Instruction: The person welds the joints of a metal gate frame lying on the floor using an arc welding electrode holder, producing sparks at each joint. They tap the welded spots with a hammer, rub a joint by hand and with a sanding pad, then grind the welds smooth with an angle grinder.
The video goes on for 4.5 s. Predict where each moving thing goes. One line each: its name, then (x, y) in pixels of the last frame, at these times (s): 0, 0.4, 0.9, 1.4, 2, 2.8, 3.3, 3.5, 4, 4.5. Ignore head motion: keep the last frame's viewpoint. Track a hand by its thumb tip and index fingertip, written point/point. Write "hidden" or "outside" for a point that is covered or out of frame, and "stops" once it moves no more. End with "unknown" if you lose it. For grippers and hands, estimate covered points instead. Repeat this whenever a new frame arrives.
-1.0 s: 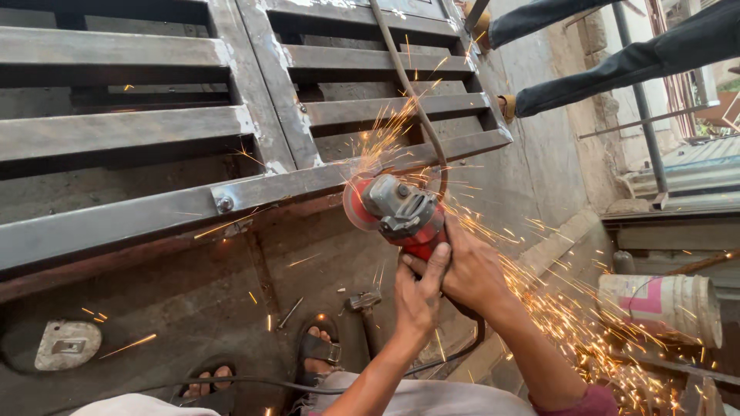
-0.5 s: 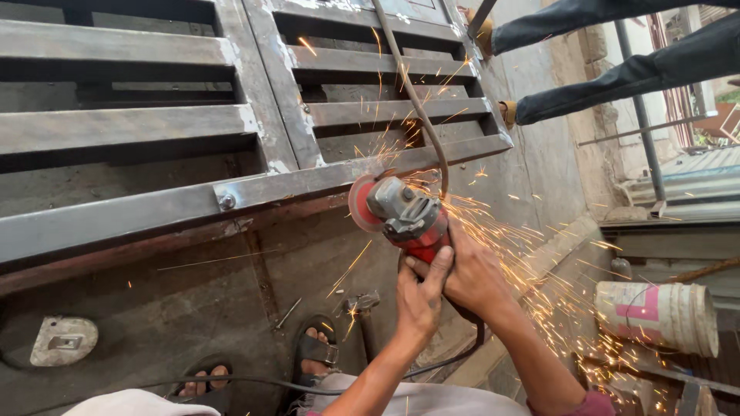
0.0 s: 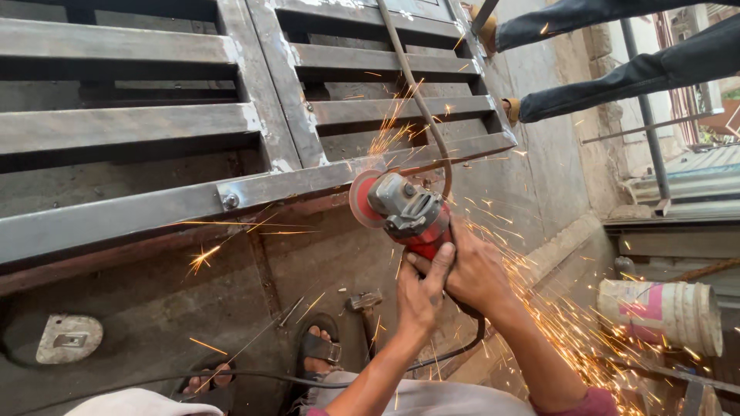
red and grey angle grinder: (414, 216) (415, 216) (439, 223) (440, 223) (404, 244) (411, 266) (408, 269) (394, 273) (400, 267) (406, 268)
left hand: (448, 249)/(437, 240) (448, 250)/(437, 243) (465, 258)/(450, 257) (471, 260)/(450, 254) (443, 280)/(411, 253) (433, 294)/(417, 272) (441, 308)/(416, 288) (432, 311)/(405, 289) (434, 306)/(405, 284) (440, 306)/(409, 280)
right hand: (417, 256)/(448, 212) (418, 257)/(448, 208) (432, 263)/(465, 226) (432, 265)/(466, 226) (404, 284)/(438, 226) (429, 282)/(449, 237) (431, 294)/(448, 247) (414, 299)/(435, 248) (416, 297)/(442, 247) (428, 291)/(446, 246)

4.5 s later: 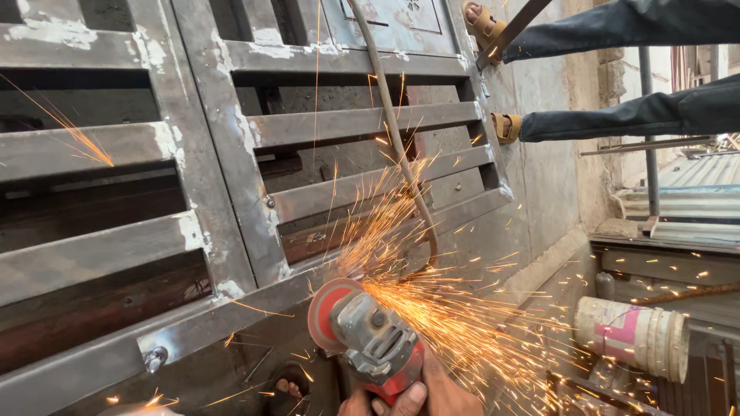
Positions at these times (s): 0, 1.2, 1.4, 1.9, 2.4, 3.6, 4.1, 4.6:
red and grey angle grinder: (380, 347) (409, 309) (407, 308) (402, 307) (395, 308) (396, 314) stops
left hand: (413, 392)/(384, 349) (440, 350)/(425, 349) (438, 350)/(428, 347) (430, 348)/(420, 337) (425, 350)/(414, 343) (424, 355)/(416, 342) (422, 355)/(415, 343) (429, 361)/(423, 355)
right hand: (401, 385)/(424, 334) (423, 364)/(452, 303) (420, 365)/(450, 301) (412, 365)/(441, 302) (414, 368)/(437, 301) (411, 372)/(437, 308) (408, 371)/(436, 307) (415, 377)/(440, 310)

